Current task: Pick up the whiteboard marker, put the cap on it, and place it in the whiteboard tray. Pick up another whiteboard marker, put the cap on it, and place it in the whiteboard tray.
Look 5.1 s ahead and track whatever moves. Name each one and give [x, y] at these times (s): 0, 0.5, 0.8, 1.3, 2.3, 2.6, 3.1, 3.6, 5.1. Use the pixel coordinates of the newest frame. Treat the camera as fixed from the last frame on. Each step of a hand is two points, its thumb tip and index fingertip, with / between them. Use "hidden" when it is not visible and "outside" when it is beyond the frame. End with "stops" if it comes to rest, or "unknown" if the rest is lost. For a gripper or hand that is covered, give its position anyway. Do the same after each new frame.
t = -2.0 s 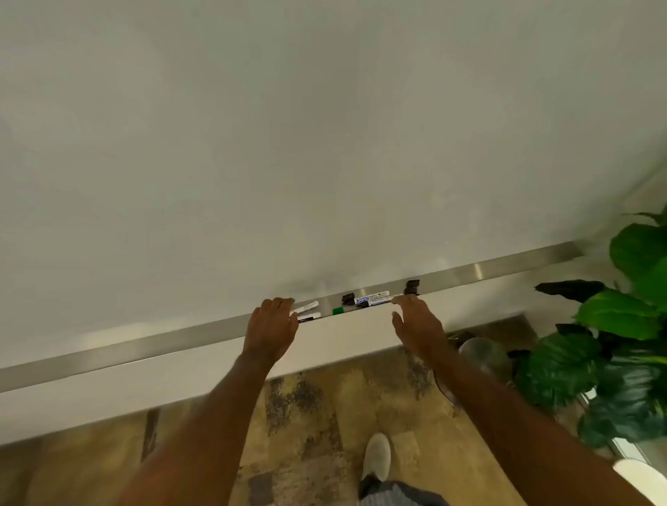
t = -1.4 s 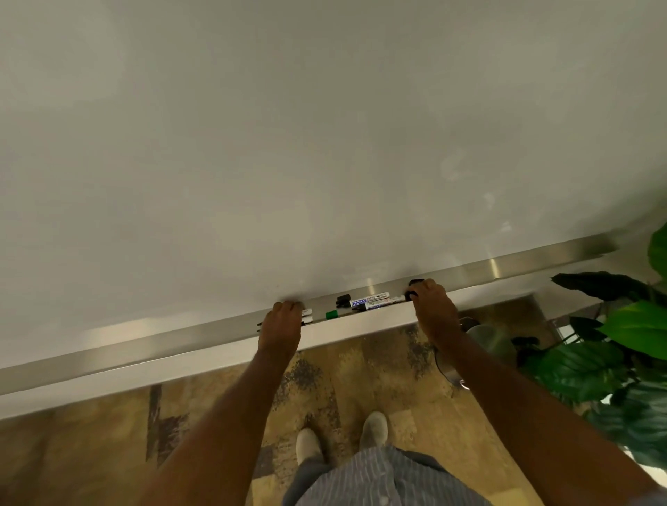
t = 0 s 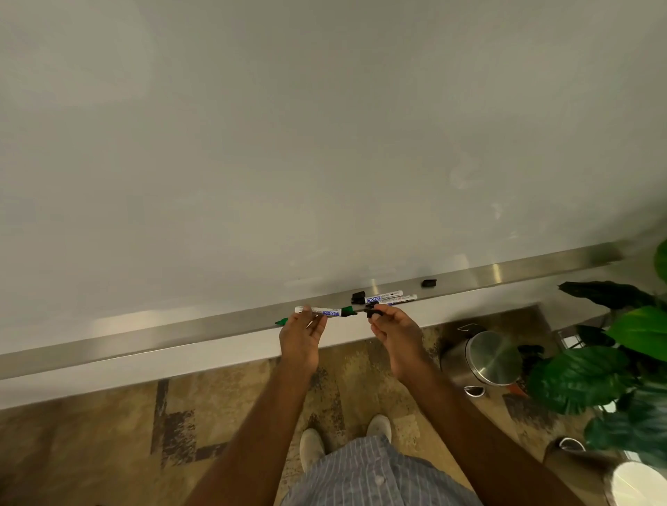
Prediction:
white marker with black tip: [323, 311] [334, 318] [350, 316] [441, 284] [470, 287] stops
white marker with black tip: [382, 296] [382, 296] [382, 296] [382, 296] [397, 298] [402, 298] [388, 289] [393, 298] [460, 276]
black marker cap: [372, 312] [363, 323] [378, 322] [471, 288] [494, 281] stops
black marker cap: [428, 283] [428, 283] [428, 283] [429, 282] [432, 281] [426, 284] [445, 301] [425, 304] [486, 274]
left hand: [312, 309]/[311, 310] [321, 313]/[325, 314] [336, 310]/[342, 309] [390, 300]/[389, 289] [397, 301]/[401, 294] [402, 296]/[404, 288] [385, 289]/[382, 284] [384, 294]/[387, 293] [384, 303]/[385, 297]
right hand: [374, 319]/[375, 309] [363, 328]/[361, 317] [378, 327]/[376, 317] [473, 288]/[465, 284] [439, 286]/[433, 278] [431, 283]/[425, 274] [446, 307]/[445, 299] [432, 311]/[430, 302] [492, 271]/[486, 270]

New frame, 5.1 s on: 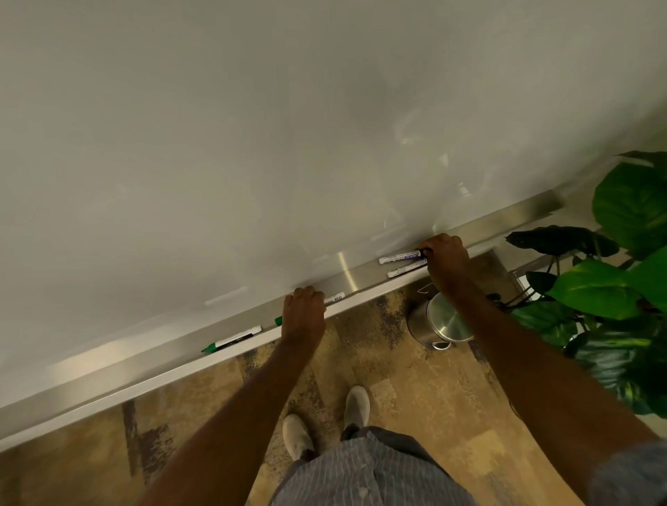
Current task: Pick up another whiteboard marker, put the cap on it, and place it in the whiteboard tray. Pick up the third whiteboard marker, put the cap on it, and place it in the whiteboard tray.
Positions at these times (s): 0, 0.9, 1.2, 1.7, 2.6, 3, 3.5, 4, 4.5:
white marker with black tip: [333, 298] [341, 302] [340, 309] [341, 312] [355, 315] [356, 312] [365, 295] [408, 255] [402, 255]
green whiteboard marker: [233, 339] [233, 339] [233, 339] [233, 339] [233, 339] [233, 339] [233, 339] [233, 339] [246, 333]
black marker cap: hidden [294, 305] [293, 305] [299, 306] [320, 302] [330, 301] [343, 296] [389, 260] [386, 260]
left hand: [320, 305]/[321, 297] [290, 308]/[293, 299] [271, 319]/[274, 318] [286, 311]/[297, 297] [316, 298]/[315, 299] [325, 294]/[325, 294] [332, 293]/[335, 294] [250, 329]/[257, 324] [230, 340]/[242, 328]
right hand: [431, 249]/[426, 247] [349, 302]/[351, 297] [353, 319]/[356, 312] [353, 324]/[357, 318] [366, 323]/[365, 309] [365, 318]/[365, 305] [381, 297]/[372, 290] [430, 254]/[419, 248] [409, 264]/[406, 252]

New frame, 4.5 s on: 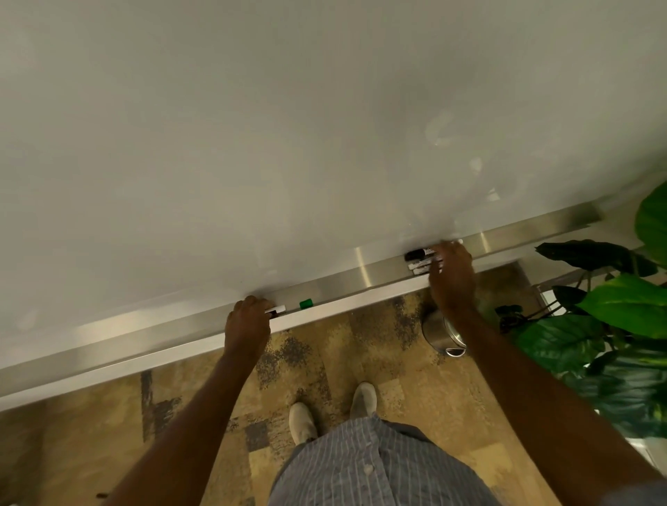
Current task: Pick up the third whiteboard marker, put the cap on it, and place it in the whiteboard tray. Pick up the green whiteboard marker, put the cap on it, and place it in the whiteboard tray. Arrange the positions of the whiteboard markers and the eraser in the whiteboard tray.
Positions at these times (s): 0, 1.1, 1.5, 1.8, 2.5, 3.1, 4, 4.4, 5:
white marker with black tip: [432, 250] [432, 260] [432, 260] [432, 260] [432, 260] [432, 260] [432, 260] [425, 253] [358, 268]
green whiteboard marker: [271, 313] [305, 303] [326, 295] [321, 300] [321, 301] [327, 282] [330, 298] stops
black marker cap: [415, 255] [414, 260] [414, 260] [414, 260] [414, 260] [414, 260] [414, 260] [415, 259] [350, 271]
green marker cap: [306, 304] [363, 289] [371, 310] [360, 310] [349, 310] [308, 282] [308, 303] stops
left hand: [257, 317]/[268, 308] [301, 295]/[306, 289] [316, 296]/[315, 294] [310, 300]/[310, 297] [311, 301]/[313, 299] [292, 313]/[288, 304] [300, 300]/[311, 302] stops
right hand: [438, 261]/[436, 249] [360, 296]/[362, 288] [373, 315]/[374, 303] [364, 317]/[365, 305] [356, 316]/[354, 306] [331, 285]/[316, 272] [432, 257]/[425, 251] [446, 267]/[436, 246] [370, 278]/[366, 268]

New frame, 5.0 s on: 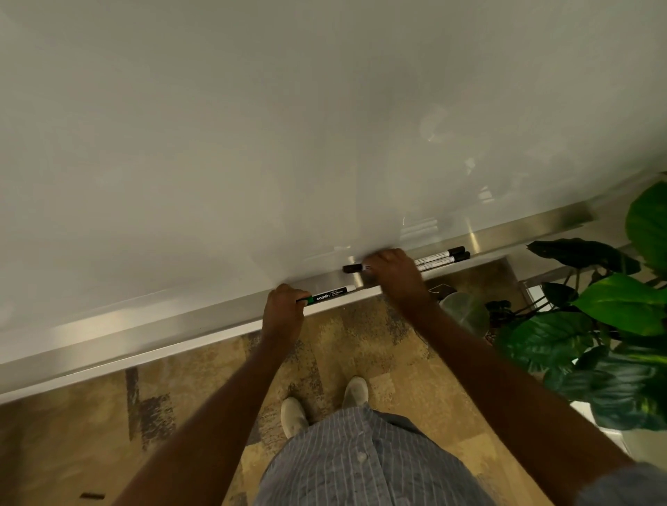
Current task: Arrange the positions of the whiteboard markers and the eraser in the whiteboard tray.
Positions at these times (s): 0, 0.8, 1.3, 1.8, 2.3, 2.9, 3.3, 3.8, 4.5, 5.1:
white marker with black tip: [437, 263] [437, 263] [437, 263] [437, 263] [394, 269] [340, 291] [329, 298] [322, 301] [290, 312] [272, 322]
white marker with black tip: [432, 258] [432, 258] [432, 258] [419, 270] [388, 262] [345, 281] [326, 292] [319, 295] [286, 307] [268, 315]
white marker with black tip: [367, 267] [317, 294] [323, 293] [322, 294] [318, 296] [276, 308] [270, 311] [265, 314] [227, 328] [205, 339]
green whiteboard marker: [329, 294] [320, 299] [325, 297] [323, 297] [319, 299] [283, 310] [280, 311] [277, 311] [247, 321] [234, 325]
black marker cap: [462, 257] [462, 257] [462, 257] [462, 257] [381, 286] [321, 296] [314, 299] [309, 301] [281, 309] [268, 315]
black marker cap: [456, 250] [456, 250] [456, 250] [457, 251] [377, 280] [320, 288] [306, 292] [302, 296] [273, 305] [259, 310]
left hand: [299, 299]/[310, 296] [304, 301]/[308, 291] [296, 302]/[309, 290] [295, 305]/[307, 292] [286, 308]/[302, 293] [251, 319]/[266, 301] [251, 319]/[265, 301] [247, 318]/[261, 302] [216, 330]/[236, 317] [203, 335]/[219, 315]
right hand: [372, 276]/[367, 266] [327, 294]/[320, 283] [431, 277]/[429, 251] [433, 278]/[425, 257] [382, 260]/[386, 253] [345, 275]/[362, 265] [337, 284]/[346, 280] [343, 292]/[332, 279] [315, 299]/[302, 289] [305, 304]/[296, 290]

